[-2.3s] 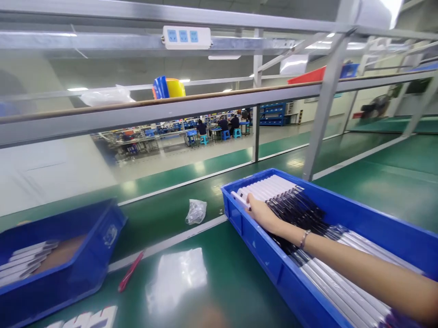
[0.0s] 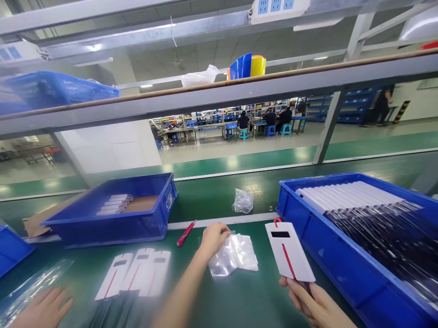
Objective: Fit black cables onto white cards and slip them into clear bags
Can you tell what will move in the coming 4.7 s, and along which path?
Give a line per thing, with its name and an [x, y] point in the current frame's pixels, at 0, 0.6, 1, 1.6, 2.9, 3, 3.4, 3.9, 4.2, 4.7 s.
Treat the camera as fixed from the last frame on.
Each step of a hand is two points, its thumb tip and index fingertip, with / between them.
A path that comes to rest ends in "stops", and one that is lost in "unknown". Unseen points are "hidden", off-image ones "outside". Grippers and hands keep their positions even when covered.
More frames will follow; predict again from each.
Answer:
white card with red stripe and black cable: hidden [249, 230] [239, 244] [229, 253] [223, 249] [226, 245] [220, 254] [222, 256] [231, 262] [232, 252]
clear plastic bag: [224, 255] [225, 269] [214, 296] [213, 308] [224, 287] [212, 278] [227, 292] [225, 304] [230, 306] [237, 325]
left hand: [228, 232]/[232, 236] [225, 268]/[218, 275] [205, 276]/[200, 288] [203, 279]/[202, 297] [223, 295]/[232, 307] [217, 294]/[227, 306] [224, 298]/[235, 309] [218, 289]/[214, 301] [215, 288]/[211, 304] [226, 310]/[215, 309]

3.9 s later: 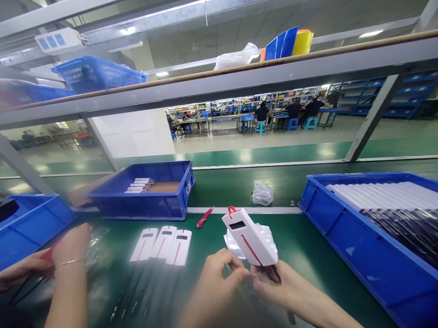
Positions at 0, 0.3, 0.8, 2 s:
white card with red stripe and black cable: [250, 238] [257, 245] [261, 235] [261, 244]
clear plastic bag: [255, 279] [259, 282] [268, 297] [259, 281]
left hand: [247, 265]/[243, 275] [244, 264]/[241, 277] [258, 283]/[245, 281] [243, 261]/[246, 274]
right hand: [253, 283]/[256, 281] [260, 289]/[258, 280] [251, 264]/[247, 255] [266, 287]/[266, 284]

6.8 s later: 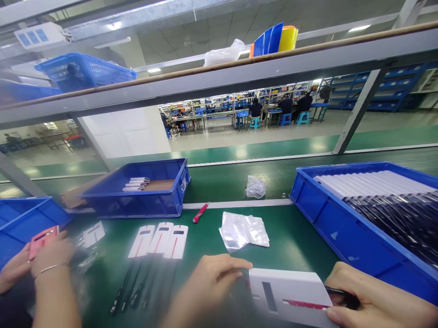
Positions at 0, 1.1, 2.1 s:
white card with red stripe and black cable: [291, 297] [263, 231] [238, 246]
clear plastic bag: [250, 293] [256, 290] [252, 281]
left hand: [238, 271]/[251, 267] [244, 274]/[245, 256] [245, 274]/[249, 266]
right hand: [327, 303]/[335, 311] [271, 268]/[273, 272] [259, 300]/[264, 297]

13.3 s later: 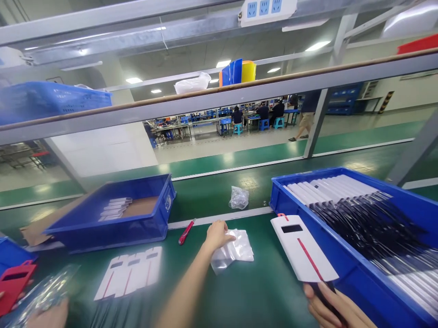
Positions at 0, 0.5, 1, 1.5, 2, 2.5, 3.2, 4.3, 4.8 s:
white card with red stripe and black cable: hidden hidden hidden [264, 208] [235, 209] [222, 225] [220, 233] [221, 232] [214, 242]
clear plastic bag: [227, 252] [227, 252] [228, 245] [228, 244] [222, 257] [209, 274] [214, 276] [222, 274] [228, 280]
left hand: [234, 236]/[228, 232] [234, 234]/[229, 232] [232, 228]/[233, 232] [226, 228]/[228, 232] [211, 236]/[210, 246] [198, 261]/[198, 276] [216, 275]/[217, 286] [215, 288]/[224, 284] [211, 275]/[212, 288]

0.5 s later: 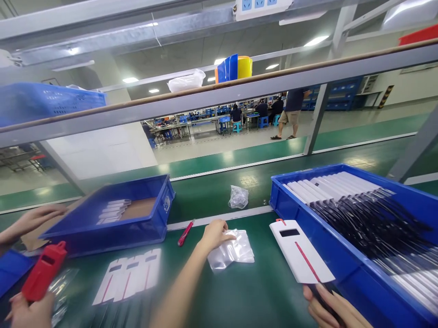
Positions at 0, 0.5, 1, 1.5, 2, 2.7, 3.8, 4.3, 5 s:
white card with red stripe and black cable: hidden hidden [263, 208] [233, 210] [220, 227] [217, 235] [219, 234] [212, 245] [216, 240]
clear plastic bag: [226, 251] [228, 246] [228, 245] [220, 260] [207, 279] [212, 282] [220, 278] [226, 284] [226, 309]
left hand: [233, 235]/[228, 232] [231, 229]/[233, 232] [225, 229]/[228, 233] [208, 239]/[208, 249] [195, 266]/[195, 281] [213, 280]/[215, 292] [213, 294]/[222, 289] [209, 280]/[210, 293] [212, 288]/[209, 303]

